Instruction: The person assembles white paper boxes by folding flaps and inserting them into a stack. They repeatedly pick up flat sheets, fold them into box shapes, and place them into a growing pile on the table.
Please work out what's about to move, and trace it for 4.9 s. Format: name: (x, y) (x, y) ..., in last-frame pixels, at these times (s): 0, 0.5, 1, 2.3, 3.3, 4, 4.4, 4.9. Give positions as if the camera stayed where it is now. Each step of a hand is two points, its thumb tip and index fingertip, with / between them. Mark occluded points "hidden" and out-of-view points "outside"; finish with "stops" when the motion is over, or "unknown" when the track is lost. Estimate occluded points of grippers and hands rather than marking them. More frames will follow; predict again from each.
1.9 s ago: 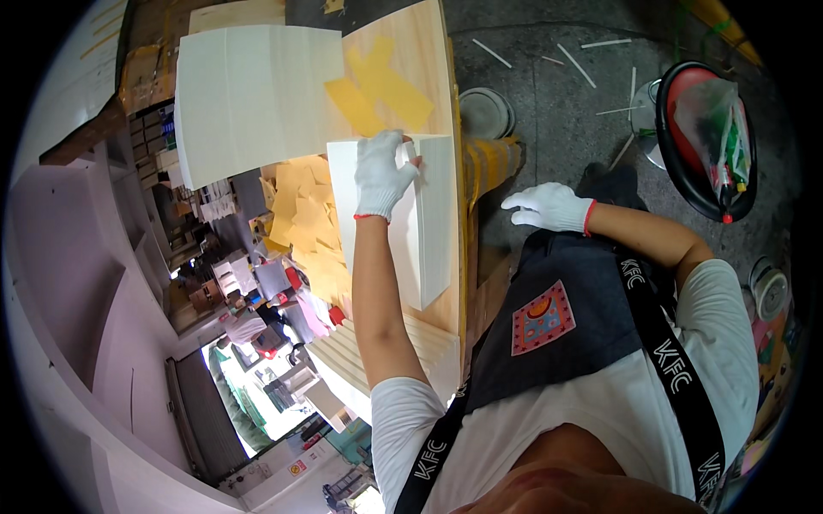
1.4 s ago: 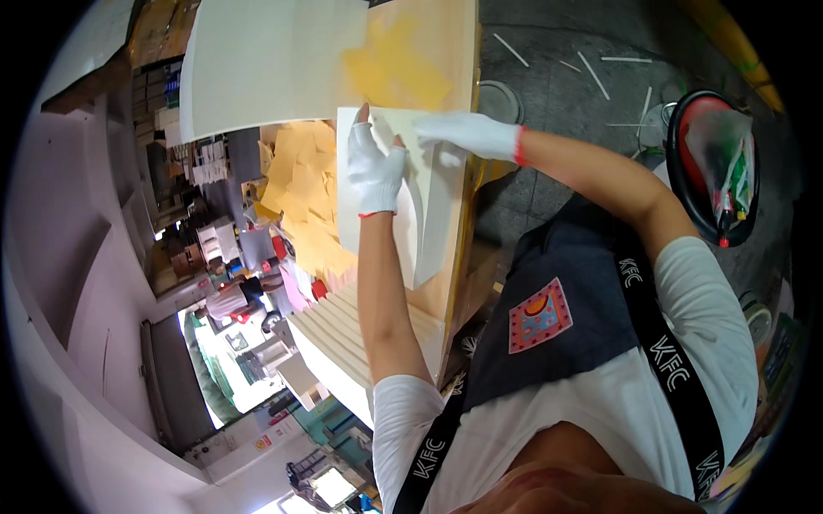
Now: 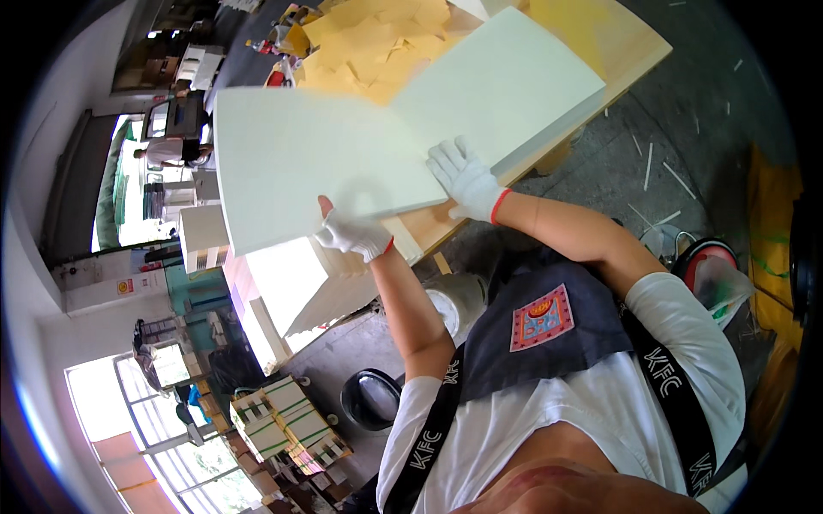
bundle of white paper sheets: (321, 164) (253, 152) (213, 191) (270, 254) (273, 256) (269, 257) (263, 244) (263, 244)
left hand: (329, 204)/(320, 184) (261, 186)/(256, 168) (238, 223)/(188, 213) (290, 329)/(287, 334) (297, 325)/(287, 333) (299, 328)/(287, 329) (310, 338)/(287, 318) (559, 116)/(548, 84)
right hand: (452, 212)/(434, 158) (449, 211)/(433, 157) (356, 144)/(311, 104) (333, 278)/(308, 259) (341, 273)/(310, 272) (344, 282)/(308, 279) (381, 293)/(344, 282) (542, 213)/(541, 188)

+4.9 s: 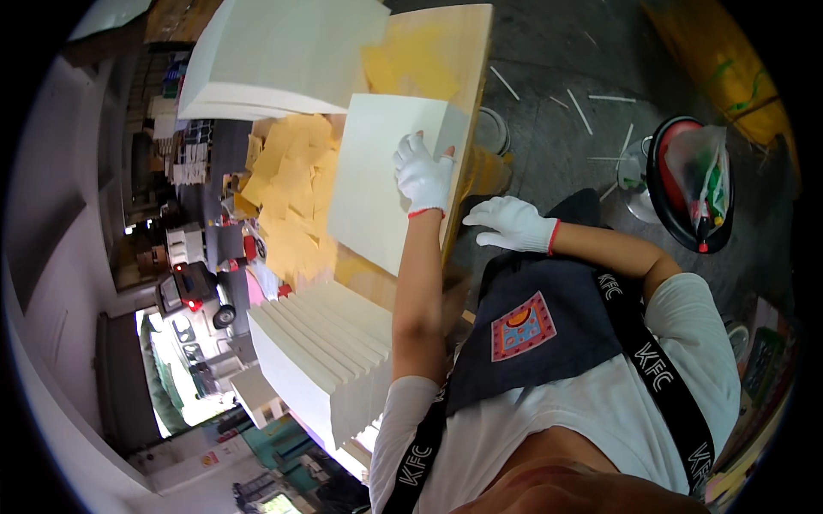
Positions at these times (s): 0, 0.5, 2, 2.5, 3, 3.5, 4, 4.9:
bundle of white paper sheets: (383, 180) (357, 190) (354, 193) (354, 195) (354, 196) (354, 196) (354, 196) (360, 191)
left hand: (445, 153)/(419, 135) (421, 148)/(407, 136) (411, 148)/(400, 143) (410, 148)/(400, 148) (411, 150)/(399, 145) (412, 148)/(402, 142) (411, 149)/(400, 144) (437, 152)/(412, 132)
right hand: (481, 241)/(469, 221) (494, 214)/(484, 195) stops

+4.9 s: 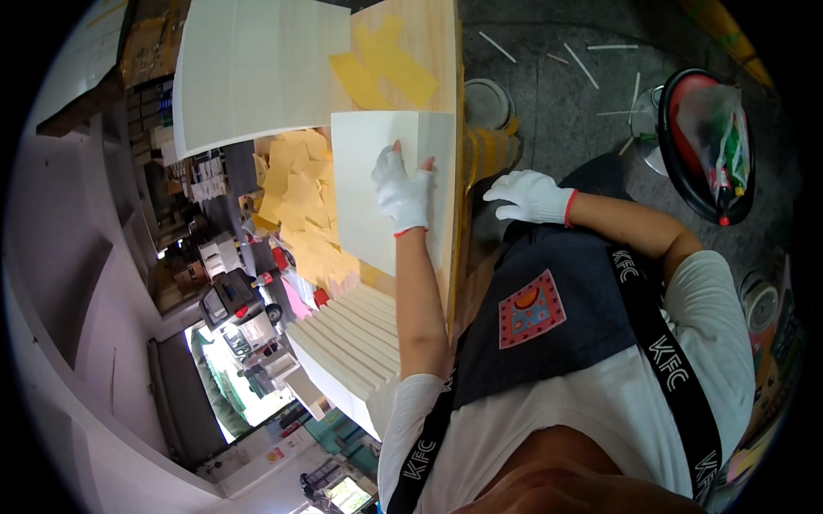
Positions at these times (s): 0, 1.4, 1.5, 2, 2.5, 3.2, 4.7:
bundle of white paper sheets: (370, 193) (379, 190) (381, 188) (385, 186) (403, 184) (388, 172) (383, 171)
left hand: (426, 161)/(396, 146) (387, 205)/(368, 204) (387, 230)/(359, 236) (386, 217)/(346, 220) (363, 140)/(353, 150) (381, 147)/(358, 145) (374, 147)/(351, 145)
right hand: (500, 214)/(489, 196) (430, 119)/(435, 94) (408, 123)/(420, 96) (428, 140)/(432, 110) (427, 93)/(424, 87) (410, 81)/(408, 84) (417, 83)/(412, 84)

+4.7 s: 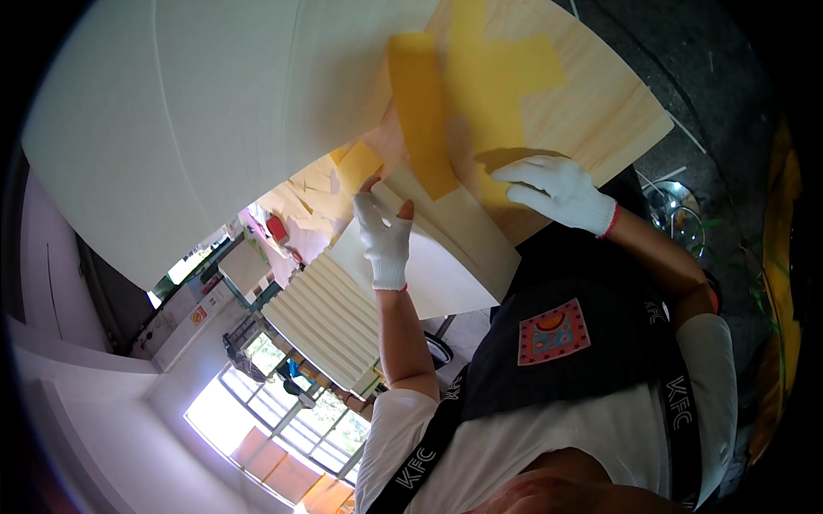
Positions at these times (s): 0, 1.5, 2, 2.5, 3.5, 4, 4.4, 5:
bundle of white paper sheets: (418, 263) (412, 266) (395, 272) (386, 268) (375, 280) (363, 273) (347, 298) (390, 264)
left hand: (410, 205)/(377, 180) (403, 228)/(369, 207) (406, 269)/(382, 249) (419, 255)/(390, 248) (402, 345)/(369, 281) (395, 306)/(387, 298) (372, 315)/(361, 301) (432, 272)/(414, 268)
right hand: (513, 193)/(504, 175) (505, 178)/(493, 163) (452, 227)/(434, 206) (438, 253)/(422, 220) (377, 237)/(392, 221) (377, 294)/(363, 231) (410, 222)/(377, 200) (420, 290)/(437, 239)

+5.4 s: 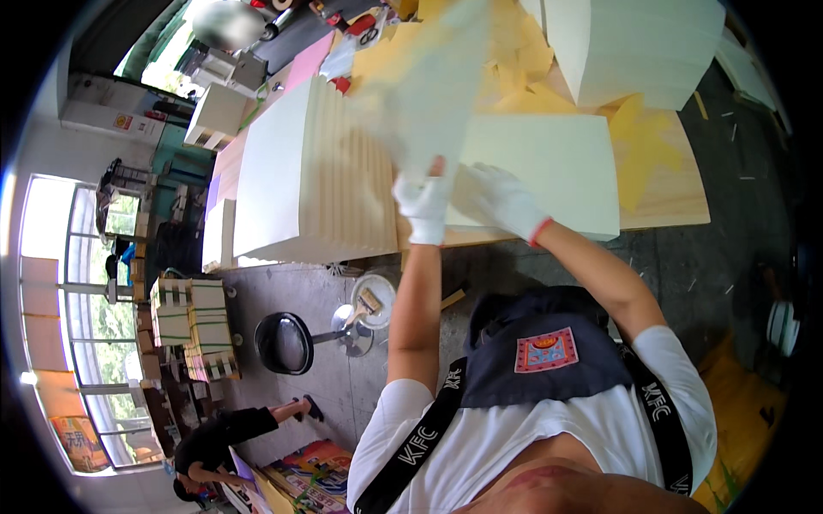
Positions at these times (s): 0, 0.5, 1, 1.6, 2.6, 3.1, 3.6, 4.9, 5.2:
bundle of white paper sheets: (424, 90) (355, 128) (334, 96) (455, 63) (423, 144) (285, 160) (273, 176) stops
left hand: (436, 159)/(428, 154) (367, 164)/(361, 161) (317, 122)/(317, 118) (520, 96)/(465, 26) (356, 224)/(331, 213) (237, 219)/(234, 213) (260, 246)/(249, 226) (258, 245)/(250, 229) (258, 246)/(247, 242)
right hand: (477, 197)/(470, 168) (452, 199)/(454, 171) (467, 168)/(489, 139) (495, 147)/(505, 120) (483, 188)/(493, 159) (295, 154)/(329, 143) (308, 227)/(292, 205) (321, 226)/(295, 212) (322, 226)/(296, 211)

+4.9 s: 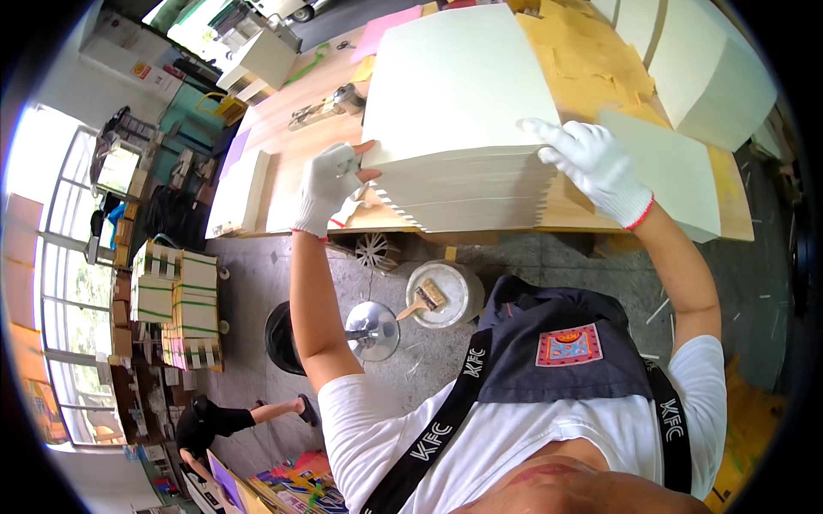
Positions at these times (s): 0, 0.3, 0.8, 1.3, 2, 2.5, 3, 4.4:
bundle of white paper sheets: (455, 85) (459, 88) (458, 84) (461, 61) stops
stack of white paper sheets: (664, 173) (664, 173) (664, 173) (664, 173) (649, 167) (650, 161) (630, 176) (682, 177)
left hand: (377, 176)/(368, 151) (378, 177)/(363, 167) (359, 176)/(346, 176) (419, 173)/(400, 143) (681, 218)/(688, 203) (684, 206)/(679, 194) (669, 149)/(667, 124) (670, 165)/(671, 143)
right hand: (550, 156)/(530, 125) (550, 156)/(533, 124) (532, 156)/(524, 125) (532, 179)/(527, 136) (664, 274)/(664, 266) (664, 269)/(663, 260) (713, 237)/(712, 230) (703, 183)/(699, 175)

